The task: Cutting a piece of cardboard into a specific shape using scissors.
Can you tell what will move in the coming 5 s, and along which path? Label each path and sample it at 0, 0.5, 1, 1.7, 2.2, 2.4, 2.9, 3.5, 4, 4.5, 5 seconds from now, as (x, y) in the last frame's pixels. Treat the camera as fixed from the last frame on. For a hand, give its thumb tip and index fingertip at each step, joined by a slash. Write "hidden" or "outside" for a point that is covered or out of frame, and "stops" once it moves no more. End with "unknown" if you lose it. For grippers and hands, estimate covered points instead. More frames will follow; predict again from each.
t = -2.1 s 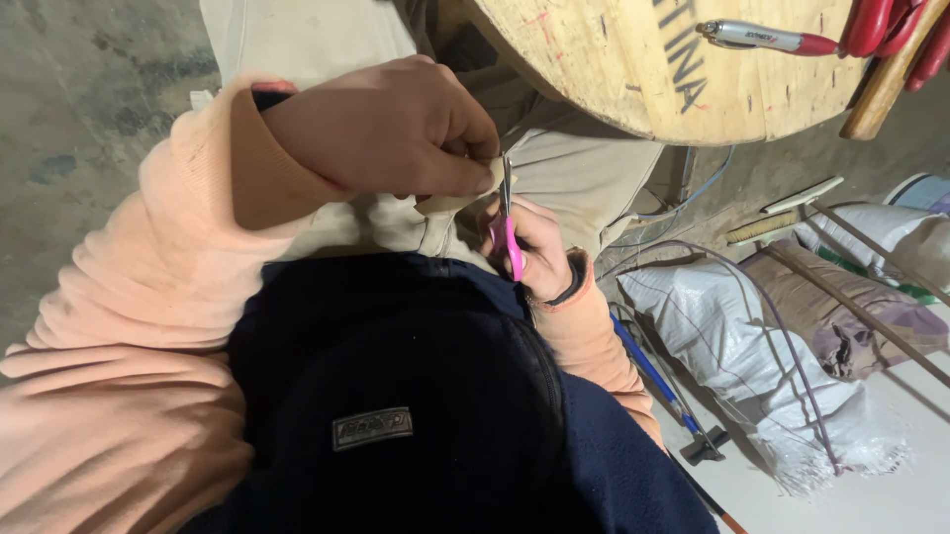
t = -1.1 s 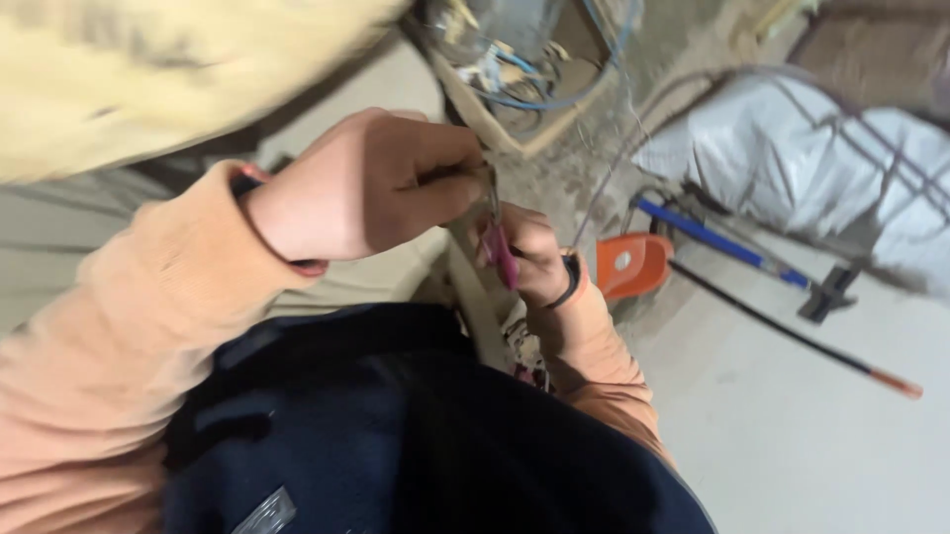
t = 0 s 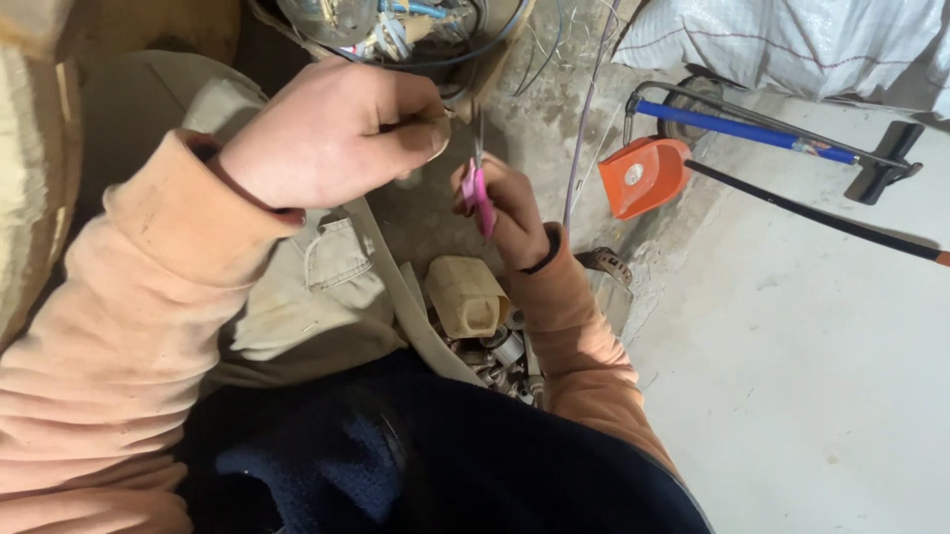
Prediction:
pink-handled scissors: (478, 178) (467, 186) (469, 179) (486, 144) (472, 158) (475, 168) (426, 188) (437, 153) (433, 173) (340, 227) (345, 213)
small brown cardboard piece: (441, 133) (451, 139) (416, 144) (368, 151) (351, 147) (358, 133) (335, 153) (361, 157) (356, 171) (262, 140) (279, 132)
left hand: (438, 138)/(427, 146) (440, 149)/(434, 151) (433, 152)/(427, 152) (370, 186)/(358, 116) (336, 169)/(321, 104) (301, 170)/(281, 135) (311, 149)/(309, 110) (349, 182)/(358, 119) (340, 180)/(355, 145) (237, 143)/(214, 89) (267, 143)/(235, 86)
right hand: (479, 209)/(465, 200) (473, 236)/(451, 217) (464, 217)/(452, 213) (418, 174)/(451, 46) (410, 189)/(438, 69) (392, 174)/(443, 81) (366, 208)/(383, 103) (380, 176)/(409, 87) (380, 185)/(400, 107) (342, 252)/(334, 224) (356, 268)/(335, 235)

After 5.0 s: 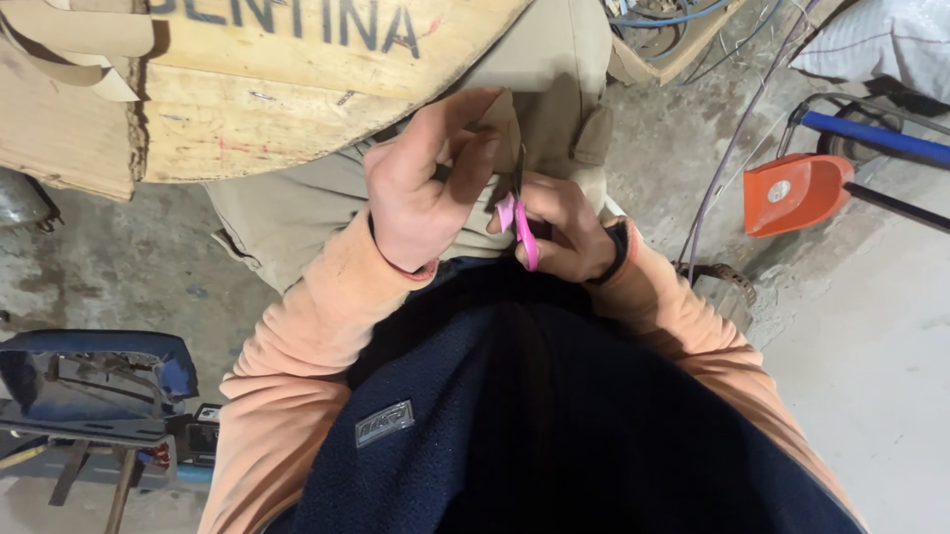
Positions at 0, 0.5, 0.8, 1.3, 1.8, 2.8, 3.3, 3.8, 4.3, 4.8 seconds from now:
left hand: (487, 139)/(484, 90) (482, 138)/(483, 95) (483, 132)/(480, 90) (483, 138)/(481, 93) (485, 138)/(478, 93) (493, 146)/(490, 94) (491, 142)/(485, 91) (490, 143)/(487, 90) (498, 155)/(498, 93) (491, 153)/(490, 92)

